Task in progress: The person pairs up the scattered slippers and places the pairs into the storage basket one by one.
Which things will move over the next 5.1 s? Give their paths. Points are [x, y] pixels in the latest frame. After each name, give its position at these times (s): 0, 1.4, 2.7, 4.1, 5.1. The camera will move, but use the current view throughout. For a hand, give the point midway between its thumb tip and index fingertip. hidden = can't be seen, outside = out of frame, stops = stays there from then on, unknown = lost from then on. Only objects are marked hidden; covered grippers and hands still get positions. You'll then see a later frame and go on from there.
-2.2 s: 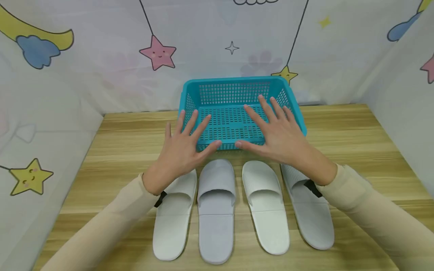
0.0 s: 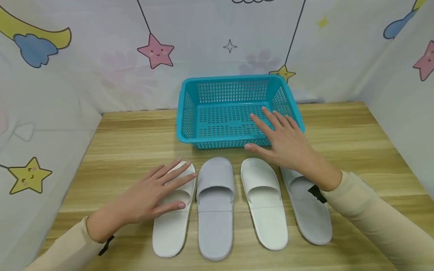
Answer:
white slipper: [174, 210] [170, 208] [169, 207] [169, 204] [200, 176]
left hand: [187, 189] [178, 191] [167, 193] [162, 188] [182, 173]
right hand: [246, 132] [249, 139] [259, 179] [251, 180] [250, 180]

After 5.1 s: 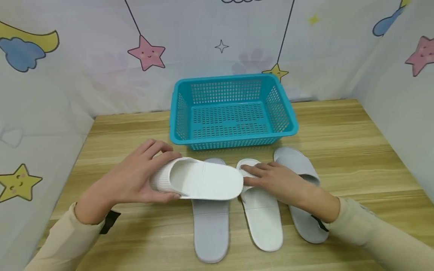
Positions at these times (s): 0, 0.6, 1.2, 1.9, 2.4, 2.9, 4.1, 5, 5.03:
white slipper: [195, 178] [206, 163] [206, 161] [204, 158] [201, 162] [195, 164] [208, 166] [217, 172] [217, 173]
white slipper: [260, 205] [261, 206] [257, 209] [260, 205] [249, 175] [247, 162] [240, 159] [237, 164] [236, 166]
left hand: [177, 176] [190, 162] [189, 159] [189, 157] [191, 163] [192, 163] [207, 162] [218, 155] [217, 154]
right hand: [246, 180] [249, 178] [254, 177] [264, 181] [267, 168] [265, 159] [250, 153] [232, 163] [231, 163]

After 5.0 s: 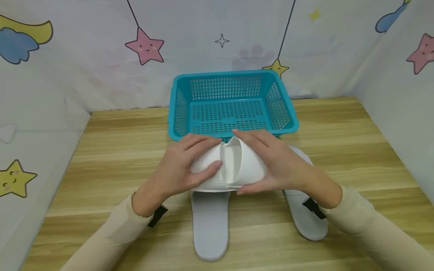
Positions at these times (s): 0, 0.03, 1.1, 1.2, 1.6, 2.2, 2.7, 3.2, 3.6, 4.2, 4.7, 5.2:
white slipper: [217, 170] [217, 171] [215, 165] [215, 164] [216, 164] [218, 155] [226, 143] [232, 134] [236, 123] [235, 111] [231, 105] [225, 100]
white slipper: [238, 162] [237, 164] [238, 157] [238, 157] [238, 156] [241, 148] [249, 136] [253, 128] [257, 119] [255, 108] [251, 102] [244, 97]
left hand: [218, 153] [217, 152] [224, 164] [223, 164] [222, 163] [219, 150] [192, 141] [192, 150] [196, 156] [194, 153] stops
right hand: [232, 161] [231, 161] [232, 155] [233, 154] [233, 154] [235, 147] [249, 135] [256, 128] [260, 119] [257, 109] [253, 104] [245, 97]

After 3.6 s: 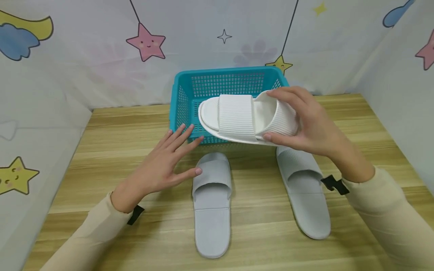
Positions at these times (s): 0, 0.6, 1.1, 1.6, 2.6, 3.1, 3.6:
white slipper: [239, 120] [238, 109] [233, 102] [227, 97] [224, 96] [220, 94] [218, 96]
white slipper: [260, 116] [258, 105] [253, 99] [246, 94] [241, 92] [236, 91] [234, 94]
right hand: [263, 116] [260, 106] [256, 101] [247, 94] [239, 92] [232, 91] [231, 92]

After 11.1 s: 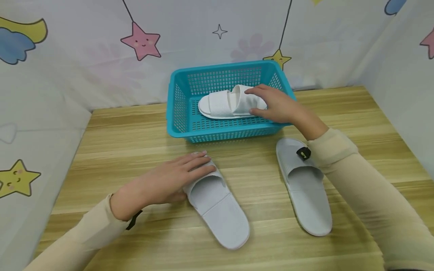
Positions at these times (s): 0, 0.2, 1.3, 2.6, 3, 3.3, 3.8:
gray slipper: [214, 203] [216, 200] [217, 190] [215, 184] [214, 182] [214, 183] [216, 185]
right hand: [243, 103] [245, 102] [258, 118] [288, 157] [299, 159] [305, 166] [303, 171]

